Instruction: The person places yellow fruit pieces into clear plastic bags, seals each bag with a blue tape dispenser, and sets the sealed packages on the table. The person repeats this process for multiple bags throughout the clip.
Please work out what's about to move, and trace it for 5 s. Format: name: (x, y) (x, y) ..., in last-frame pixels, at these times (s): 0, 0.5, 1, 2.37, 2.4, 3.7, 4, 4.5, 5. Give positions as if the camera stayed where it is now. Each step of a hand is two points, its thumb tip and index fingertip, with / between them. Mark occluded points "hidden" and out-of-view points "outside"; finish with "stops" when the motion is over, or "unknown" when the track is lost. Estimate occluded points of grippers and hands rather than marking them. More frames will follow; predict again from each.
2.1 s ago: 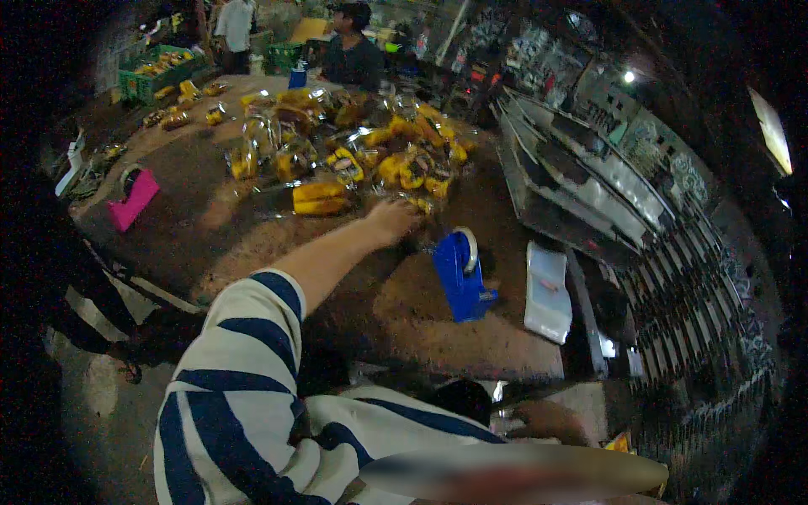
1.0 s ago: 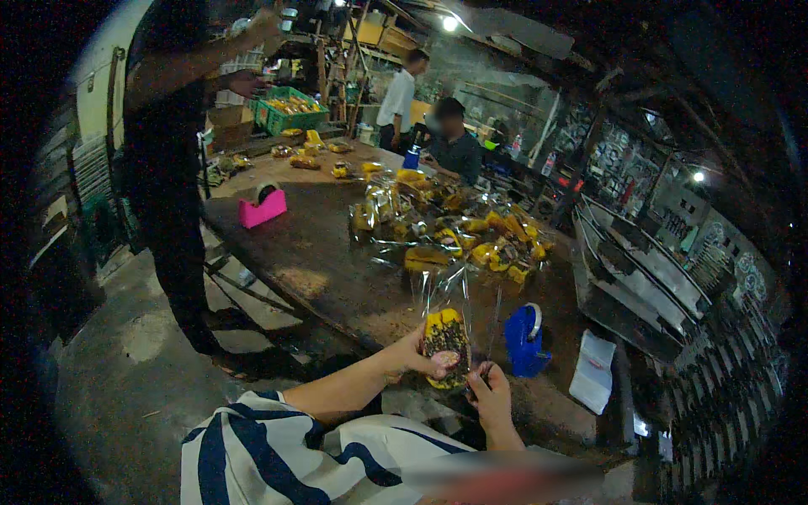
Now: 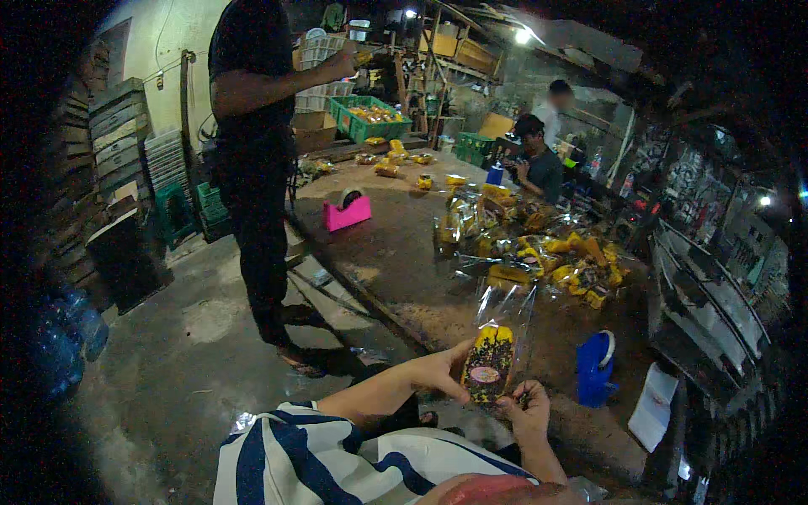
clear bag of yellow pieces with dark sprinkles: (489, 362) (500, 373) (558, 373) (540, 366) (542, 362) (612, 280) (558, 310) (571, 328) (572, 323)
thin two-pronged metal tool: (524, 379) (527, 368) (630, 365) (617, 386) (618, 382) (603, 344) (606, 333) (591, 363) (568, 363)
left hand: (467, 401)/(487, 344) (505, 385)/(513, 353) (554, 394)/(572, 361) (551, 310)/(549, 307) (553, 311)/(551, 307) (475, 253)/(478, 246) (482, 262)/(506, 267) (561, 350)/(562, 349) (564, 369)/(560, 382)
right hand: (497, 401)/(516, 392) (507, 393)/(521, 393) (611, 357)/(612, 356) (635, 408)/(640, 386) (633, 406)/(638, 384) (603, 363)/(601, 351) (610, 355)/(610, 342) (591, 380)/(582, 383) (607, 375)/(610, 382)

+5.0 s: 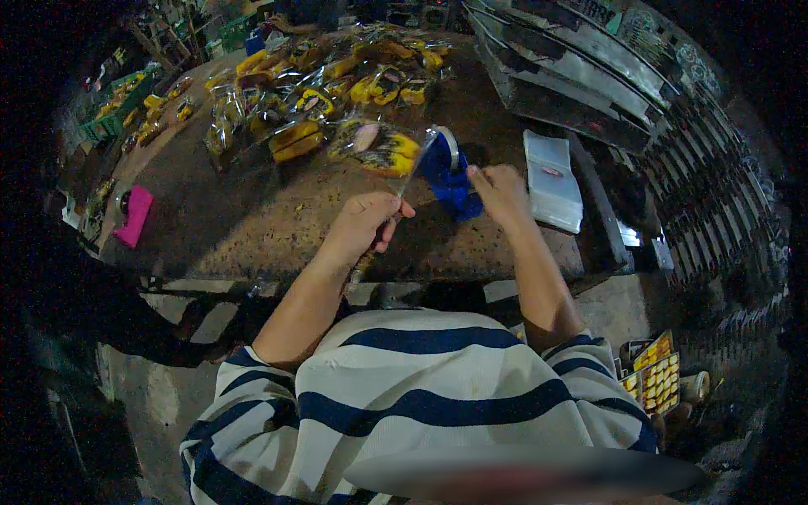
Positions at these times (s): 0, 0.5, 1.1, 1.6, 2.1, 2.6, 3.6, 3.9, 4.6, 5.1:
clear bag of yellow pieces with dark sprinkles: (377, 146) (415, 165) (420, 168) (416, 167) (442, 176) (400, 231) hidden hidden hidden hidden
clear bag of yellow pieces with dark sprinkles: (295, 140) (295, 140) (295, 140) (295, 140) (295, 140) (295, 140) (298, 139) (300, 140) (311, 178) (333, 232)
thin two-pronged metal tool: (403, 192) (430, 212) (415, 208) (428, 205) (428, 211) (450, 216) (496, 220) (518, 211) hidden hidden
left hand: (401, 203)/(408, 219) (418, 229)/(419, 228) (403, 217)/(415, 231) (417, 223)/(421, 235) (416, 228)/(431, 239) (397, 232)/(381, 154) (294, 138)/(287, 125) (289, 140)/(278, 116) (292, 203)/(289, 183) (308, 229)/(314, 206)
right hand: (469, 172)/(479, 176) (483, 209)/(499, 216) (472, 173)/(487, 170) (482, 200)/(504, 204) (446, 209)/(463, 211) (456, 223)/(465, 205) (478, 214)/(467, 235) (487, 208)/(477, 227) (453, 226)/(450, 236) (455, 234)/(455, 239)

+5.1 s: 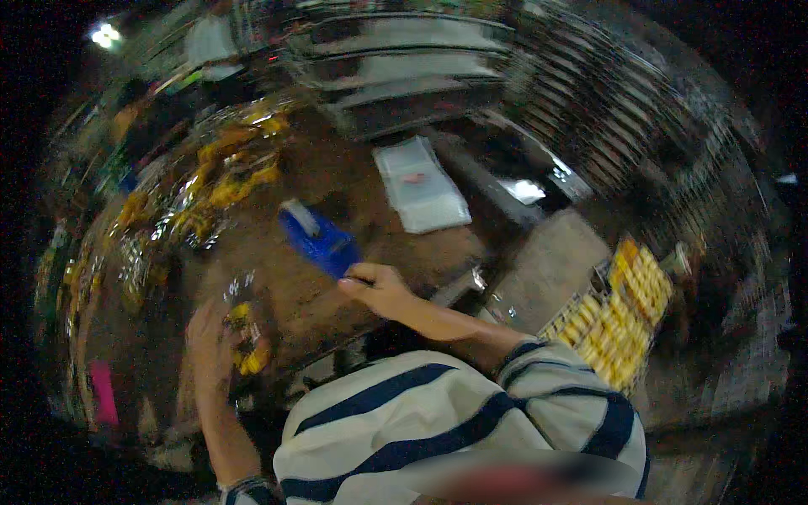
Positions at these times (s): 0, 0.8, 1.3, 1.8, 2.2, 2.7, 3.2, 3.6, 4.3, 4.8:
clear bag of yellow pieces with dark sprinkles: (247, 338) (247, 338) (247, 338) (253, 325) (259, 280) (258, 280) (263, 308) (271, 310) (242, 325) (241, 326)
thin two-pronged metal tool: hidden (371, 266) (359, 303) (359, 300) (297, 248) (299, 264) (290, 220) (271, 215) (319, 234) (314, 242)
left hand: (230, 335)/(225, 314) (229, 344)/(216, 329) (232, 346)/(220, 334) (250, 339)/(231, 332) (252, 299)/(239, 267) (245, 276)/(250, 261) (246, 294)/(234, 264) (234, 287)/(227, 283) (195, 277)/(194, 275) (208, 292)/(204, 288)
right hand: (344, 286)/(350, 289) (347, 288)/(355, 287) (342, 309)/(351, 302) (343, 306)/(352, 300) (287, 288)/(299, 281) (294, 284)/(297, 270) (289, 272)/(289, 260) (297, 272)/(293, 258) (369, 226)/(349, 213) (349, 234)/(335, 221)

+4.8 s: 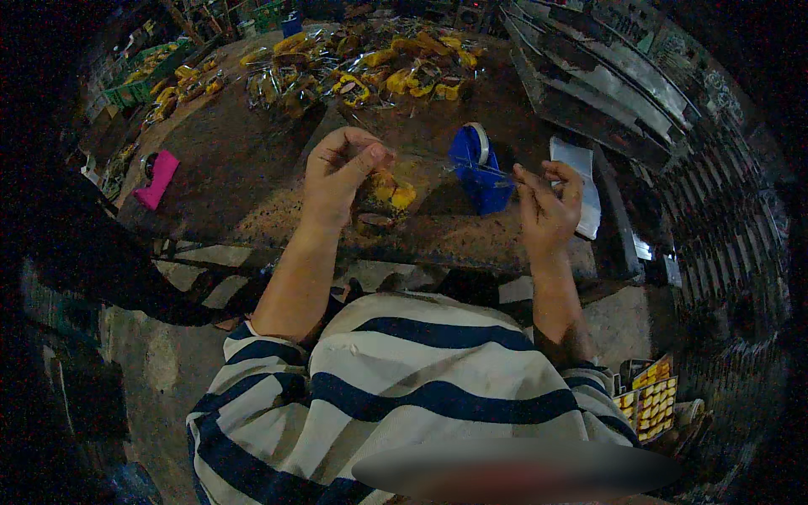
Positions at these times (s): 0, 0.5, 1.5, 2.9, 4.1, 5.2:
clear bag of yellow pieces with dark sprinkles: (386, 199) (402, 134) (387, 141) (453, 166) (449, 164) (411, 216)
thin two-pronged metal tool: (490, 173) (475, 145) (446, 163) (461, 213) (460, 206) (489, 187)
left hand: (380, 150)/(374, 145) (359, 138)/(353, 124) (342, 140)/(356, 132) (453, 224)/(454, 237) (444, 222)/(450, 233) (407, 218)/(398, 180)
right hand: (521, 186)/(522, 169) (493, 163)/(486, 146) (465, 186)/(452, 177) (502, 187)/(507, 190) (469, 199)/(477, 211) (487, 217)/(515, 193)

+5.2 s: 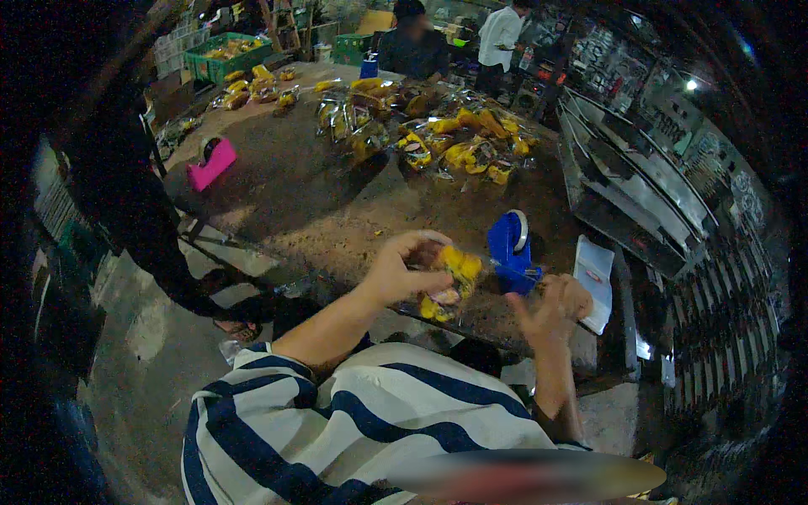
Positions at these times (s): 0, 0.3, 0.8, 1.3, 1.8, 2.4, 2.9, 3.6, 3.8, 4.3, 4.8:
clear bag of yellow pieces with dark sprinkles: (448, 282) (341, 169) hidden hidden hidden hidden hidden hidden hidden hidden hidden
clear bag of yellow pieces with dark sprinkles: (366, 143) (367, 141) (368, 138) (439, 292) (457, 255) (478, 280) (480, 282) (478, 285) (477, 285) (450, 266) (440, 267)
thin two-pronged metal tool: (520, 271) (557, 312) (550, 317) (484, 260) (516, 287) (531, 288) (546, 278) (542, 270) (545, 283) (546, 270) (545, 272)
left hand: (446, 282)/(446, 246) (320, 159)/(326, 157) (370, 147)/(369, 137) (442, 215)/(463, 186) (467, 269)/(463, 234) (480, 303)/(489, 258) (476, 303)/(489, 266) (467, 241)/(468, 230) (464, 248)/(463, 246) (434, 208)/(426, 214) (428, 208)/(423, 210)
right hand: (512, 297)/(541, 281) (551, 313)/(568, 316) (535, 316)/(553, 317) (441, 316)/(464, 291) (479, 294)/(498, 299) (499, 292)/(506, 287) (517, 274)/(520, 265) (524, 278)/(529, 267) (526, 293)/(527, 279) (569, 295)/(570, 279) (565, 292)/(567, 276)

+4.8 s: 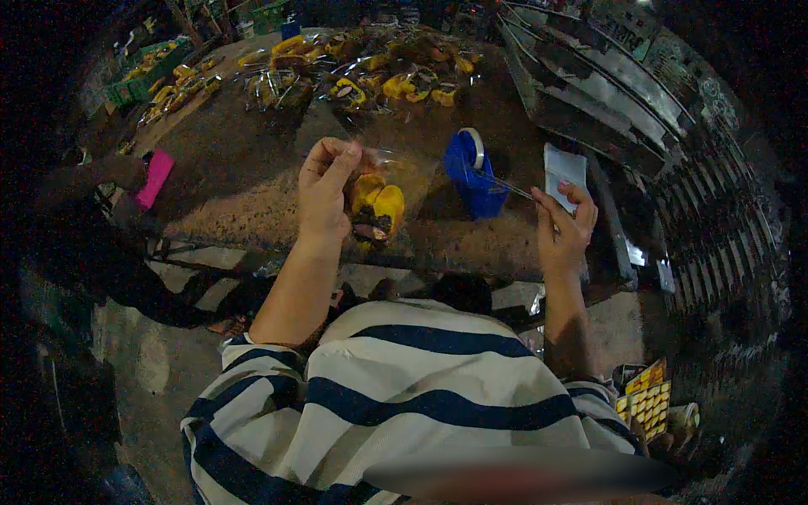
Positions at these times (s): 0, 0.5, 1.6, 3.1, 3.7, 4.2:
clear bag of yellow pieces with dark sprinkles: (376, 208) (380, 208) (384, 220) (394, 133) (384, 158) (445, 157)
thin two-pronged metal tool: (511, 188) (497, 184) (474, 198) (465, 179) (432, 184) (432, 196)
left hand: (359, 148)/(353, 151) (364, 156)/(354, 156) (381, 153)/(379, 143) (370, 163)/(344, 122) (436, 190)/(447, 203) (431, 203)/(440, 212)
right hand: (538, 206)/(536, 188) (526, 206)/(523, 186) (485, 204)/(478, 192) (488, 193)/(460, 209) (456, 204)/(446, 221) (496, 198)/(502, 196)

